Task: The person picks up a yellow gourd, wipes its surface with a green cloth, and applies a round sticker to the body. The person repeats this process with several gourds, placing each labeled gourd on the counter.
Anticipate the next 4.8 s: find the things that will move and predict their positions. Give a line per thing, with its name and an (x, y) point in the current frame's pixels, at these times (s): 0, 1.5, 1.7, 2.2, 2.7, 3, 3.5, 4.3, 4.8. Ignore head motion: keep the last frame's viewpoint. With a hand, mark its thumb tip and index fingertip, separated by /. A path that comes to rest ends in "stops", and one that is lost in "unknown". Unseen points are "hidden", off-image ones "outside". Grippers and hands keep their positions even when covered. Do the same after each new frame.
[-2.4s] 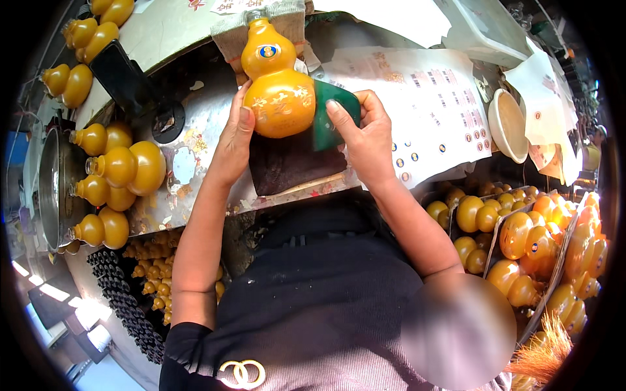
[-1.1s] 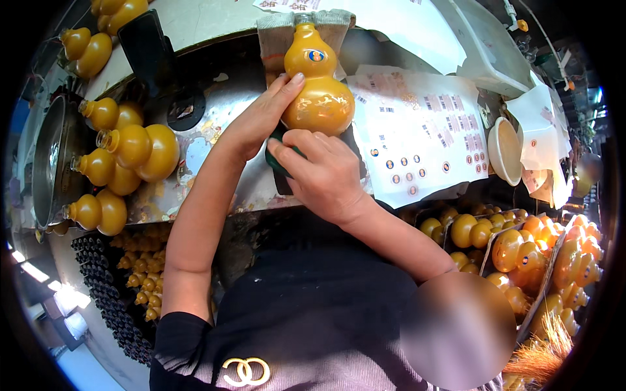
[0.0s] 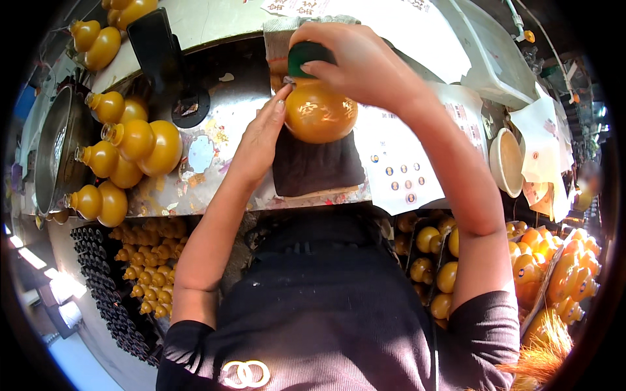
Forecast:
yellow gourd-shaped bottle: (319, 100) (315, 94) (316, 95) (317, 94) (318, 85) (320, 95) (316, 98) outside outside
flat green scraper: (307, 59) (320, 148) (302, 159) (374, 148) (320, 126) (345, 85) (391, 103) (402, 139) (396, 131)
left hand: (277, 101)/(285, 86) (282, 89)/(304, 83) (282, 87)/(302, 84) (327, 145)/(288, 75) (320, 140)/(283, 79) (314, 152)/(297, 97) (311, 39)/(311, 18) outside outside
right hand: (307, 62)/(303, 37) (325, 157)/(327, 152) (317, 171)/(316, 163) (368, 153)/(376, 136) (325, 138)/(325, 114) (346, 85)/(347, 66) (405, 73)/(395, 90) (413, 111)/(403, 128) (405, 105)/(396, 121)

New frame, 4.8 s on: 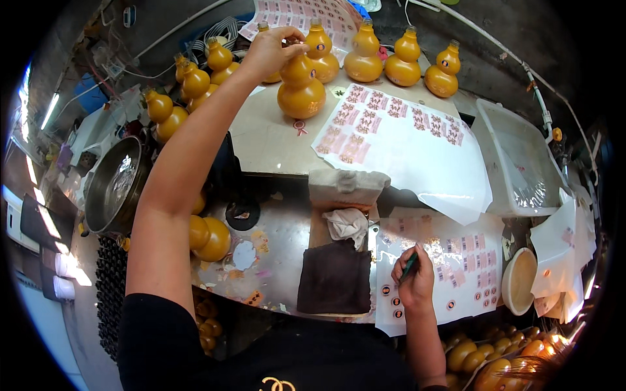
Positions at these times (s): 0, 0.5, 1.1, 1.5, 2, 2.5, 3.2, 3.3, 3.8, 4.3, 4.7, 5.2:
yellow gourd-shaped bottle: (200, 90) (200, 90) (200, 90) (200, 90) (203, 97) (104, 117) (110, 191) (107, 188) (104, 199) (79, 198) (248, 239) (341, 238)
flat green scraper: (408, 267) (398, 273) (402, 273) (409, 271) (402, 272) (401, 277) (400, 284) (398, 285) (395, 289) (393, 302) (352, 321) (369, 298)
left hand: (305, 47)/(301, 39) (310, 103)/(301, 38) (306, 102)/(301, 41) (289, 107)/(295, 53) (192, 69)/(189, 67) (79, 103)/(81, 97) (108, 193)/(111, 187) (110, 196)/(112, 190) (106, 187)/(104, 181) (57, 183)/(53, 179) (223, 180)/(218, 174) (331, 275)/(331, 228)
right hand: (421, 244)/(410, 258) (410, 252)/(400, 267) (414, 253)/(404, 268) (422, 250)/(412, 265) (417, 248)/(406, 264) (413, 253)/(402, 271) (414, 261)/(402, 280) (411, 261)/(400, 279) (409, 262)/(398, 280) (405, 270)/(393, 290) (330, 291)/(343, 249) (342, 265)/(356, 228)

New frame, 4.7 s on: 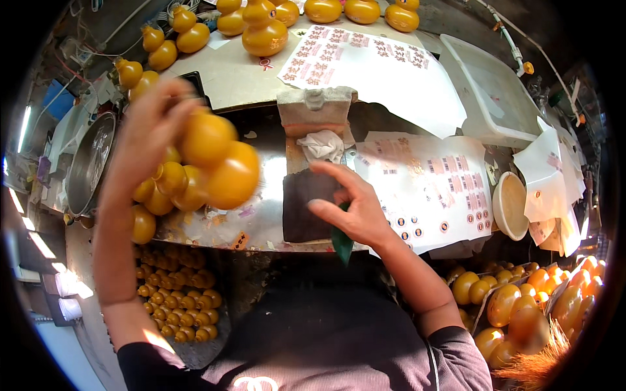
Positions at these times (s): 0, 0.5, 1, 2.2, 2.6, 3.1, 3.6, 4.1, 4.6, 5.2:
yellow gourd-shaped bottle: (221, 160) (317, 160) (309, 159) (317, 160) (318, 161) (318, 160) (318, 162) (314, 159) (314, 159) (316, 164)
flat green scraper: (342, 240) (356, 217) (351, 243) (436, 245) (387, 193) (383, 194) (380, 191) (368, 179) (369, 182) (379, 161)
round blue and orange sticker: hidden hidden hidden (436, 202) (365, 151) (363, 154) (357, 148) (341, 129) (321, 146) (318, 139)
left hand: (192, 103)/(188, 101) (314, 202)/(305, 147) (313, 194)/(287, 152) (317, 198)/(302, 146) (315, 202)/(317, 157) (315, 206)/(304, 155) (318, 203)/(308, 155) (295, 151)/(286, 131) (312, 145)/(307, 146) (303, 130)/(306, 125)
right hand: (312, 207)/(319, 165) (321, 181)/(332, 149) (333, 195)/(340, 164) (438, 206)/(438, 209) (369, 151)/(373, 156) (367, 154)/(370, 157) (361, 148)/(360, 151) (347, 132)/(339, 130) (336, 135)/(332, 132) (337, 135)/(338, 130)

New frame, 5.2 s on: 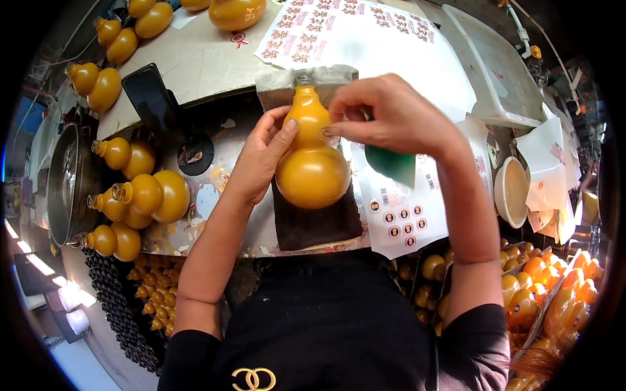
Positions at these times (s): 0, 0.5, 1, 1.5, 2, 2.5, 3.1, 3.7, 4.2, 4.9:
flat green scraper: (392, 163) (371, 166) (355, 174) (354, 177) (352, 178) (351, 179) (352, 182) (347, 176) (351, 172) (358, 180)
right hand: (341, 130)/(340, 122) (330, 101)/(339, 107) (320, 120)/(318, 121) (321, 121)/(318, 122) (320, 121)/(321, 123) (317, 124)/(317, 124) (313, 130)/(318, 125) (315, 117)/(318, 123) (321, 116)/(317, 127) (321, 133)/(319, 127)

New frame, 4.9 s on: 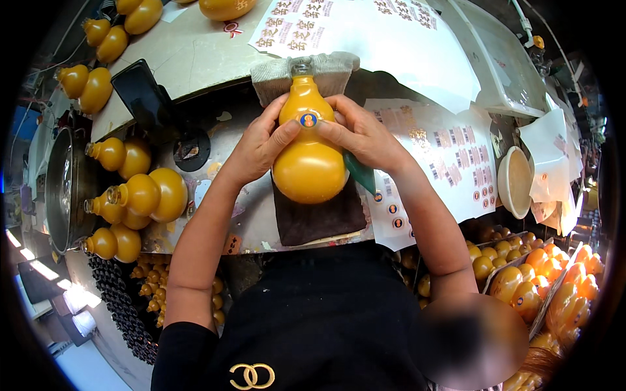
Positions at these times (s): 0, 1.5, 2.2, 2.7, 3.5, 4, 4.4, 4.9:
flat green scraper: (360, 172) (323, 98) (328, 72) (341, 108) (325, 155) (333, 90) (423, 110) (437, 71)
clear decal with gold lettering: hidden hidden hidden hidden hidden hidden (437, 13) (425, 27)
left hand: (298, 120)/(299, 97) (319, 131)/(306, 99) (314, 102)/(307, 99) (293, 95)/(310, 97) (302, 105)/(308, 97) (308, 102)/(305, 102) (282, 86)/(299, 97) (325, 213)/(318, 167)
right hand: (320, 124)/(318, 117) (316, 70)/(316, 69) (324, 69)/(339, 54) (339, 99)/(349, 80) (344, 156)/(332, 143) (337, 90)/(338, 71) (421, 55)/(409, 76) (431, 42)/(432, 48)

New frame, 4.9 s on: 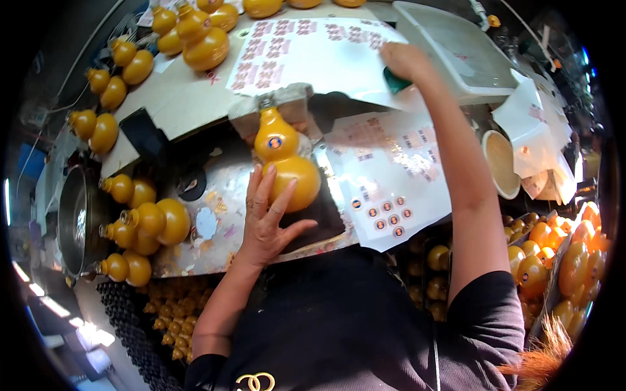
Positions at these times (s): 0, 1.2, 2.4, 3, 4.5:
flat green scraper: (396, 79) (362, 248) (343, 214) stops
clear decal with gold lettering: (377, 41) (324, 199) (286, 181) stops
left hand: (308, 222)/(291, 180) (326, 225)/(324, 196) (276, 192)/(262, 159) stops
right hand: (384, 53)/(388, 59) (342, 202)/(333, 196) (306, 178)/(314, 157) stops

